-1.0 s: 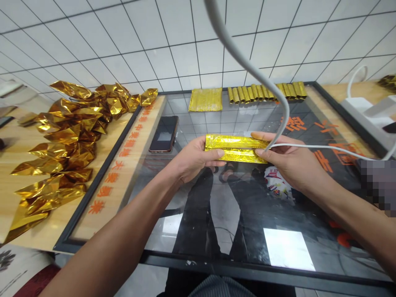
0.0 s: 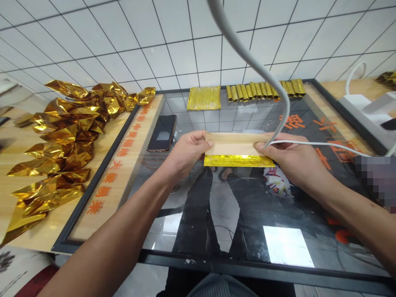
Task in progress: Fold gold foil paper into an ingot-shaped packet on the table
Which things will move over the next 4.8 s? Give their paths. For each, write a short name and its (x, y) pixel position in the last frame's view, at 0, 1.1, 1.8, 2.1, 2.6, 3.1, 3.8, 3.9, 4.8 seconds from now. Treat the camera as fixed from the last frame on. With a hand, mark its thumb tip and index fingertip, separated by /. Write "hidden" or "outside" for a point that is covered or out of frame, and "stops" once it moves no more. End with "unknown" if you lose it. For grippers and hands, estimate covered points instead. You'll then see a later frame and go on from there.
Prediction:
gold foil paper sheet: (238, 150) (232, 156) (204, 158) (207, 168) (224, 170) (219, 173) stops
left hand: (220, 144)/(215, 143) (215, 142)/(211, 133) (207, 139)/(203, 121) (222, 154)/(224, 129) (224, 168)/(226, 155) (210, 197)/(214, 196) (204, 188)/(208, 193) (203, 187)/(207, 193) (201, 185)/(199, 195)
right hand: (254, 144)/(254, 148) (248, 151)/(252, 155) (245, 170)/(238, 162) (243, 166)/(234, 138) (252, 169)/(244, 172) (255, 180)/(244, 177) (245, 167)/(250, 175) (244, 166)/(250, 174) (242, 164)/(251, 172)

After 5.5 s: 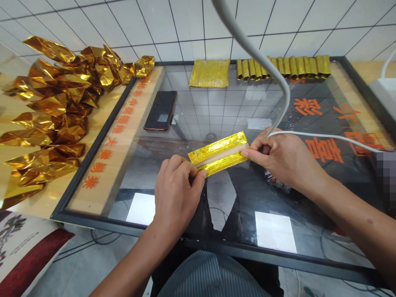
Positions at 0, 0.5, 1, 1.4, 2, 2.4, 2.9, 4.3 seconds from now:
left hand: (198, 170)/(196, 180) (199, 170)/(208, 159) (214, 179)/(223, 169) (213, 178)/(225, 168) (215, 185)/(230, 179) (219, 186)/(231, 181) (219, 185)/(232, 180) (220, 184)/(234, 178)
right hand: (243, 151)/(252, 158) (244, 151)/(253, 159) (243, 150)/(252, 159) (243, 150)/(253, 158) (244, 150)/(254, 159) (244, 150)/(254, 158) (244, 150)/(255, 158) (252, 147)/(253, 150)

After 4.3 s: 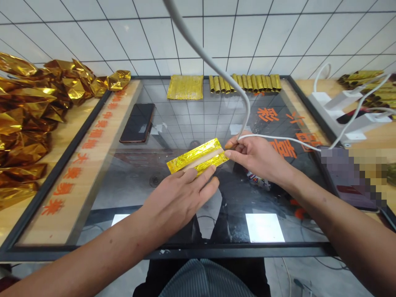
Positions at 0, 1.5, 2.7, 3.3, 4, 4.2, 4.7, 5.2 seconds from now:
left hand: (200, 189)/(213, 182) (198, 193)/(210, 181) (199, 189)/(213, 175) (201, 189)/(216, 180) (211, 191)/(220, 179) (214, 192)/(221, 178) stops
right hand: (225, 152)/(228, 155) (222, 154)/(229, 163) (221, 156)/(230, 161) (222, 155)/(230, 161) (222, 156)/(231, 160) (224, 154)/(229, 156) (224, 157)/(227, 150) (221, 157)/(228, 151)

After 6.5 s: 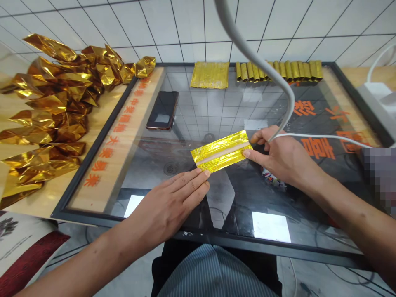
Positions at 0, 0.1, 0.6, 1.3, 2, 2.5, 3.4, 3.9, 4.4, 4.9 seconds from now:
left hand: (189, 199)/(209, 189) (188, 200)/(209, 190) (191, 203)/(207, 191) (239, 206)/(235, 178) (244, 193)/(244, 172) (243, 194)/(243, 173) (244, 191)/(244, 171) stops
right hand: (245, 151)/(253, 146) (244, 151)/(253, 146) (244, 151)/(253, 146) (246, 151)/(251, 145) (245, 149)/(251, 146) (255, 145)/(253, 146) (246, 148)/(252, 145) stops

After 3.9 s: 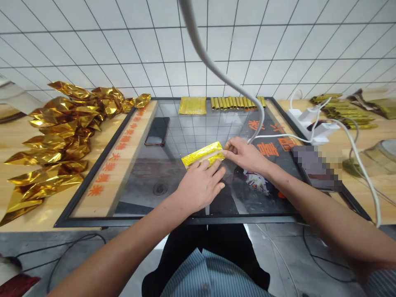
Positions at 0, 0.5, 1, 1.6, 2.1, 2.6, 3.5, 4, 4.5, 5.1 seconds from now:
gold foil paper sheet: (203, 156) (203, 155) (204, 156) (205, 158) (204, 158) (205, 160) (219, 145) (217, 140) stops
left hand: (224, 183)/(225, 169) (224, 183)/(223, 169) (224, 182)/(224, 170) (209, 187)/(210, 177) (187, 197)/(194, 188) (210, 149)/(207, 149) (206, 136)/(203, 139) (202, 134)/(200, 140) (201, 131)/(201, 139) (203, 141)/(203, 136)
right hand: (224, 152)/(228, 152) (225, 153)/(225, 150) (223, 153)/(225, 151) (223, 158)/(226, 152) (223, 159)/(227, 152) (223, 156)/(224, 153) (225, 144)/(226, 147) (227, 143)/(228, 137) (229, 140)/(229, 136) (228, 142)/(230, 134)

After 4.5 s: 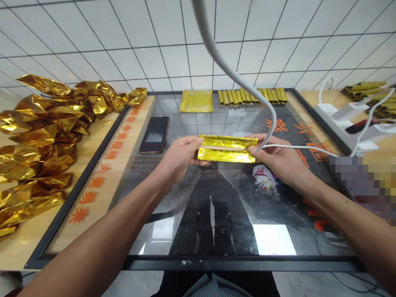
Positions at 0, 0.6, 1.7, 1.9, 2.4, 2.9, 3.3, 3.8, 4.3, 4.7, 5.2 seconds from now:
gold foil paper sheet: (227, 148) (226, 147) (226, 153) (227, 155) (227, 158) (227, 157) (230, 161) (236, 169) (237, 170) (238, 171) (241, 172)
left hand: (209, 137)/(209, 146) (212, 150)/(211, 142) (209, 140)/(207, 143) (208, 146)/(207, 142) (211, 149)/(209, 142) (212, 147)/(208, 152) (218, 150)/(214, 153) (223, 155)/(219, 159) (224, 156)/(221, 159) (225, 157)/(220, 161) (227, 160)/(223, 162)
right hand: (247, 149)/(245, 142) (245, 152)/(246, 140) (244, 153)/(243, 145) (244, 151)/(242, 147) (245, 153)/(245, 153) (243, 153)/(245, 153) (241, 154)/(239, 156) (233, 161)/(238, 164) (232, 164)/(234, 167) stops

